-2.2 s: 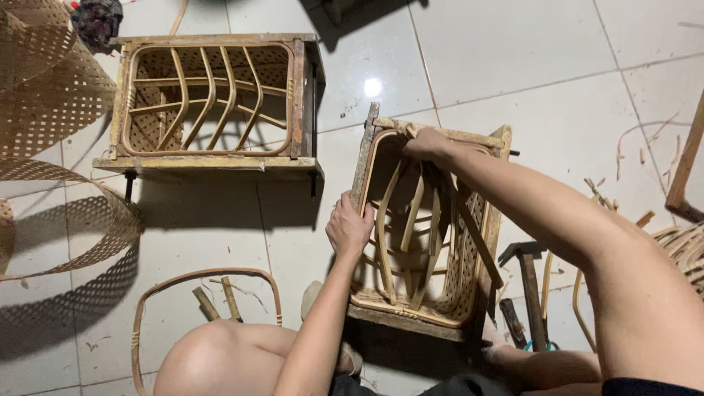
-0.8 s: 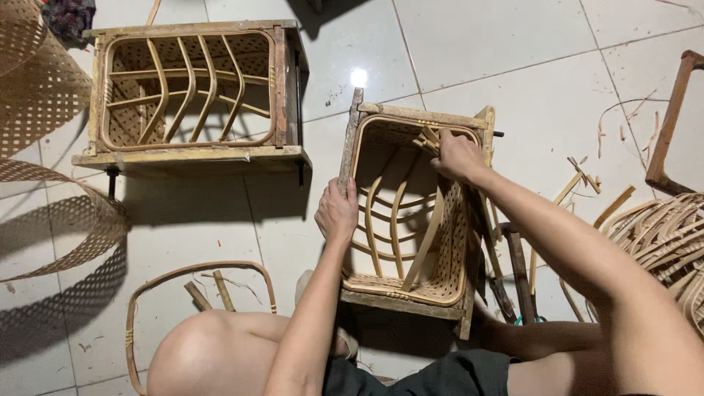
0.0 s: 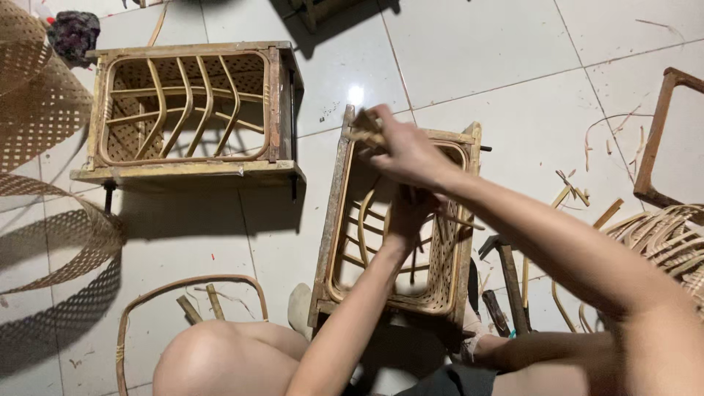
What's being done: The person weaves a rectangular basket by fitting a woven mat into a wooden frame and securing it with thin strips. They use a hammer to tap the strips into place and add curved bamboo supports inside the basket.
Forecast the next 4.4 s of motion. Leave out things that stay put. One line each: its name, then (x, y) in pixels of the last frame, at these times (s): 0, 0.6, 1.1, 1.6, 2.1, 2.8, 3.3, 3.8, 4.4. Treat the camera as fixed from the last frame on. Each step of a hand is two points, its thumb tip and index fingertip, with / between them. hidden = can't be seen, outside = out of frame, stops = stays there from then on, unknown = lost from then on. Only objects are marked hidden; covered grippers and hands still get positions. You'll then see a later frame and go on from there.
bunch of long curved bamboo strips: (412, 187) (324, 173) (369, 49) (180, 24) (180, 24) (180, 24) (180, 24) (180, 24) hidden
pair of long curved bamboo strips: (363, 225) (363, 225) (363, 225) (363, 225) (387, 235) (377, 210) (534, 153) (537, 228) (537, 228)
bunch of short curved bamboo strips: (365, 240) (365, 240) (365, 240) (365, 240) (365, 240) (365, 240) (365, 240) (384, 230) (390, 241)
left hand: (446, 198)/(430, 173) (350, 167)/(352, 157) (371, 205)/(336, 174) (368, 203)/(350, 174) (354, 195)/(345, 168) (351, 186)/(339, 162) (336, 178)/(332, 169) (338, 179)/(334, 173) (342, 180)/(334, 173)
right hand: (379, 162)/(376, 119) (371, 206)/(364, 160) (386, 87)/(391, 66) (376, 119)/(375, 117) (395, 184)/(398, 193) (379, 198)/(389, 167) (526, 150)/(543, 128) (349, 243)/(340, 233) (347, 246)/(349, 238)

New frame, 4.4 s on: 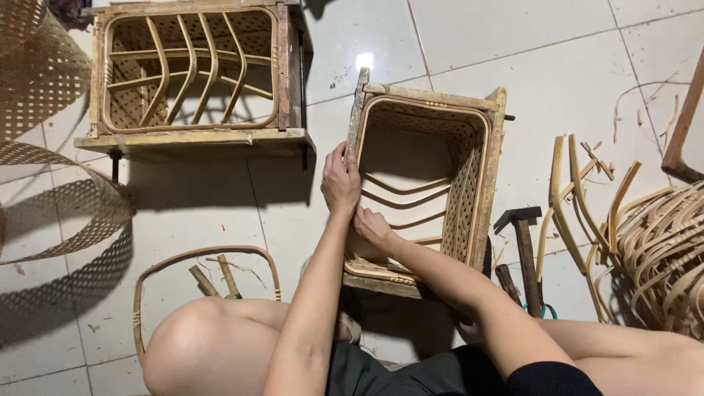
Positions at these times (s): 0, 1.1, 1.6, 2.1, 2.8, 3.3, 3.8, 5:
wooden frame with woven basket: (420, 189) (420, 189) (420, 189) (420, 189) (420, 189) (420, 189) (406, 198) (414, 191)
bunch of short curved bamboo strips: (404, 215) (404, 218) (402, 215) (407, 227) (405, 187) (445, 191) (561, 213) (561, 213)
left hand: (353, 151)/(344, 143) (364, 161)/(341, 143) (364, 160)/(341, 143) (367, 159)/(342, 143) (366, 161)/(340, 145) (384, 168)/(357, 136) (473, 301)/(425, 302) (390, 203)/(365, 180)
right hand: (356, 220)/(358, 211) (378, 237)/(383, 231) (375, 229)/(381, 222) (386, 241)/(389, 237) (387, 189)/(386, 178) (438, 203)/(425, 197) (500, 168)/(489, 149) (433, 280)/(448, 271)

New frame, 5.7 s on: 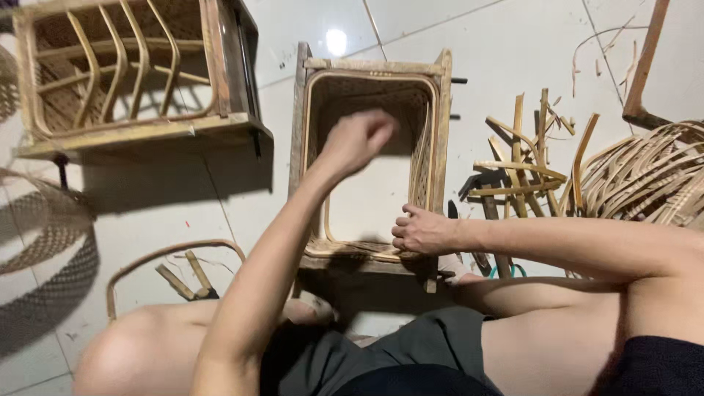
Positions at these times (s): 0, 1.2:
rectangular rattan hoop: (374, 176) (523, 116)
left hand: (388, 143)/(391, 140) (341, 284)/(357, 248)
right hand: (405, 249)/(403, 241) (510, 162)/(514, 160)

